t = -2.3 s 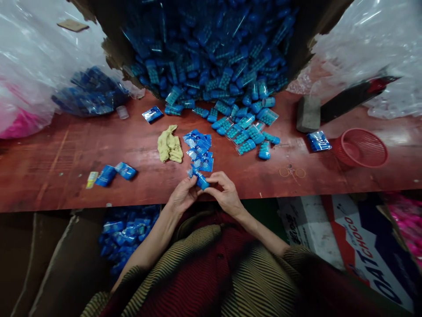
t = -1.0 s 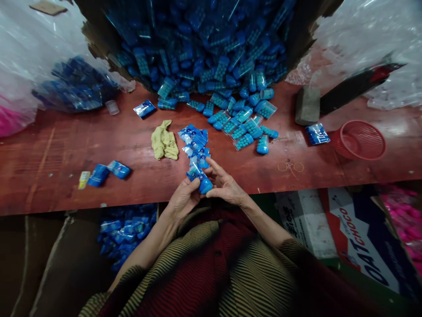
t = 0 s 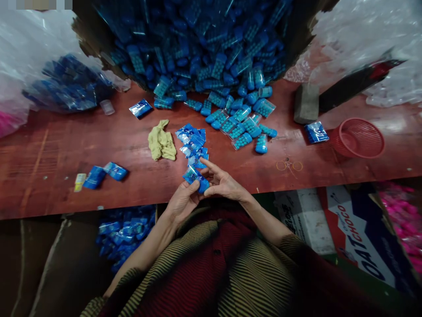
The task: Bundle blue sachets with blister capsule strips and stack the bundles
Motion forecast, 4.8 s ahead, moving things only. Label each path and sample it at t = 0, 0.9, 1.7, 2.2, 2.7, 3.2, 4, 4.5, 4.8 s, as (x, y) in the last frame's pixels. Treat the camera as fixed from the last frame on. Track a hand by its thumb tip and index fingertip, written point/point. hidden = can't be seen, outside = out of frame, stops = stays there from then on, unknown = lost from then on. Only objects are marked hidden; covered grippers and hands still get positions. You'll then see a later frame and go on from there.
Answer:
blue candy bottle in printed sleeve: (198, 181) (194, 179) (112, 177) (107, 184) stops
blue printed plastic sleeve: hidden hidden hidden hidden hidden (196, 164) (196, 164) (187, 168) (185, 168)
left hand: (201, 180)/(206, 173) (202, 180)/(204, 174) (125, 174)/(109, 163) (166, 143)/(156, 133) (192, 155)/(192, 144) (197, 142)/(195, 130) (189, 161)/(192, 151) (179, 168)/(177, 157) (167, 160)/(162, 150)
right hand: (203, 196)/(198, 159) (199, 193)/(195, 165) (183, 167)/(178, 152) (177, 163)/(169, 154) (192, 160)/(192, 146) (213, 149)/(212, 140) (217, 161)/(213, 152) (191, 165)/(188, 155) (189, 163)/(187, 161)

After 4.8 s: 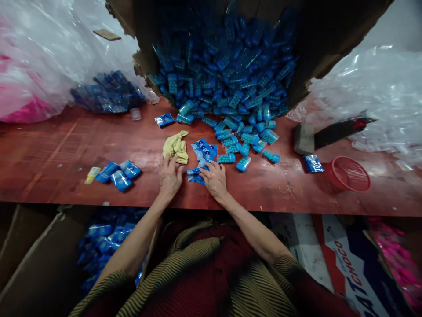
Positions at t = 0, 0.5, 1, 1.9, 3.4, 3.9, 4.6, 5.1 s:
blue printed plastic sleeve: (196, 177) (203, 177) (205, 175) (202, 176) (204, 177) (201, 177) (203, 174) (206, 175)
left hand: (182, 167)/(179, 157) (196, 173)/(190, 165) (206, 174)/(200, 179) (205, 175)/(202, 178) (208, 177)/(204, 180) (204, 175)/(199, 179) (206, 169)/(201, 174) (209, 170)/(204, 173)
right hand: (200, 173)/(198, 171) (208, 173)/(205, 167) (208, 171)/(207, 167) (206, 169)/(209, 178) (209, 167)/(206, 171) (213, 170)/(208, 166) (209, 168)/(203, 169) (210, 169)/(210, 175)

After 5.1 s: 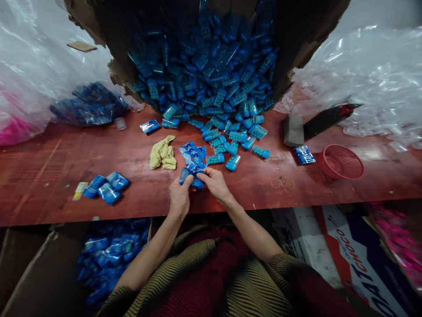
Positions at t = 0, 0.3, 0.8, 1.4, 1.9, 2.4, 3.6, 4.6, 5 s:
blue candy bottle: (216, 159) (216, 159) (216, 159) (215, 163) (210, 183) (212, 185) (198, 189) (200, 198) (203, 196)
blue printed plastic sleeve: (193, 180) (194, 177) (196, 180) (194, 182) (192, 182) (195, 183) (194, 187) (199, 194) (200, 192)
left hand: (194, 174)/(191, 178) (198, 172)/(194, 174) (195, 177)/(194, 180) (189, 180)/(190, 186) (189, 179)/(192, 182) (191, 178)/(193, 184) (194, 180)/(194, 181) (197, 194)/(205, 190) (202, 195)/(210, 192)
right hand: (197, 172)/(198, 178) (200, 172)/(201, 179) (206, 170)/(206, 181) (213, 168)/(213, 163) (207, 191)/(201, 178) (207, 191)/(202, 178) (197, 196)/(193, 183) (202, 219)/(195, 175) (206, 209)/(199, 177)

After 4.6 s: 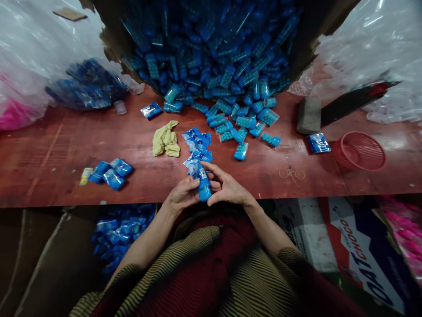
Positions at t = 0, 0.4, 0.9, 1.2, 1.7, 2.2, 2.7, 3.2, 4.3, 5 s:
blue candy bottle: (204, 187) (207, 185) (208, 180) (208, 178) (194, 173) (131, 180) stops
blue candy bottle: (241, 151) (241, 151) (241, 151) (241, 151) (241, 151) (241, 151) (241, 151) (241, 151) (241, 151) (232, 155)
blue printed plastic sleeve: (202, 182) (204, 180) (205, 177) (206, 176) (192, 173) (131, 180) stops
left hand: (201, 182)/(209, 179) (206, 184)/(214, 180) (210, 178)/(215, 177) (211, 177)/(215, 175) (196, 173)/(202, 172) (173, 173)/(177, 172) (197, 167)/(195, 167) (200, 167)/(198, 166) (199, 164)/(199, 169) (194, 168)/(197, 174)
right hand: (206, 207)/(199, 162) (210, 198)/(203, 164) (210, 190)/(205, 164) (213, 184)/(207, 162) (207, 186)/(202, 163) (202, 172)/(201, 163) (202, 169)/(199, 167) (201, 165)/(202, 169) (215, 159)/(212, 170) (232, 159)/(228, 154)

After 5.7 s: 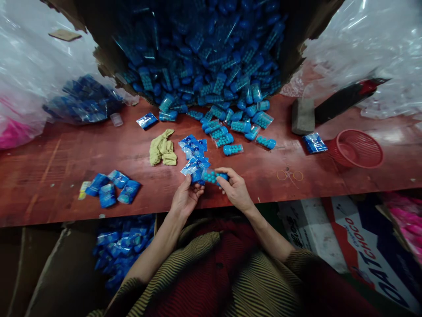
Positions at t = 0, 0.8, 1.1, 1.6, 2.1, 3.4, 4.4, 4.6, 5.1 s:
blue candy bottle: (214, 177) (211, 181) (204, 183) (203, 182) (203, 181) (209, 191) (209, 187) stops
blue printed plastic sleeve: (196, 176) (199, 179) (198, 180) (198, 180) (200, 179) (206, 187) (205, 184) (204, 184) (201, 184)
left hand: (191, 174)/(195, 180) (193, 173)/(193, 176) (194, 172)/(194, 173) (197, 175)/(197, 171) (200, 178)/(201, 174) (210, 189)/(215, 188) (207, 181)/(213, 182) stops
right hand: (218, 178)/(214, 171) (213, 181)/(208, 176) (207, 188)/(200, 176) (205, 187)/(204, 172) (205, 189)/(204, 177) (209, 209)/(203, 174) (207, 199)/(204, 169) stops

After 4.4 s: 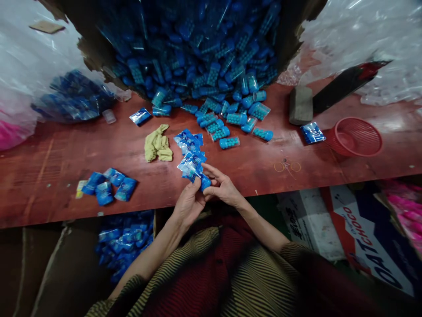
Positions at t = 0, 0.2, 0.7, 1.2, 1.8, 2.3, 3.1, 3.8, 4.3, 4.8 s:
blue candy bottle: (203, 181) (203, 181) (200, 181) (197, 177) (194, 179) (196, 177) (196, 179) (197, 183) (173, 181) (125, 162)
blue printed plastic sleeve: (200, 179) (200, 178) (197, 178) (193, 175) (191, 178) (193, 175) (194, 177) (194, 181) (171, 179) (125, 162)
left hand: (202, 175)/(208, 176) (200, 175)/(206, 176) (202, 176)/(207, 175) (194, 172)/(199, 171) (181, 171)/(183, 176) unknown
right hand: (202, 193)/(198, 164) (201, 192)/(199, 164) (201, 193)/(199, 164) (200, 185)/(201, 178) (197, 188)/(198, 182) (199, 185)/(200, 178) (201, 182)/(202, 174) (201, 188)/(195, 175) (199, 186)/(194, 176) (167, 163)/(162, 144)

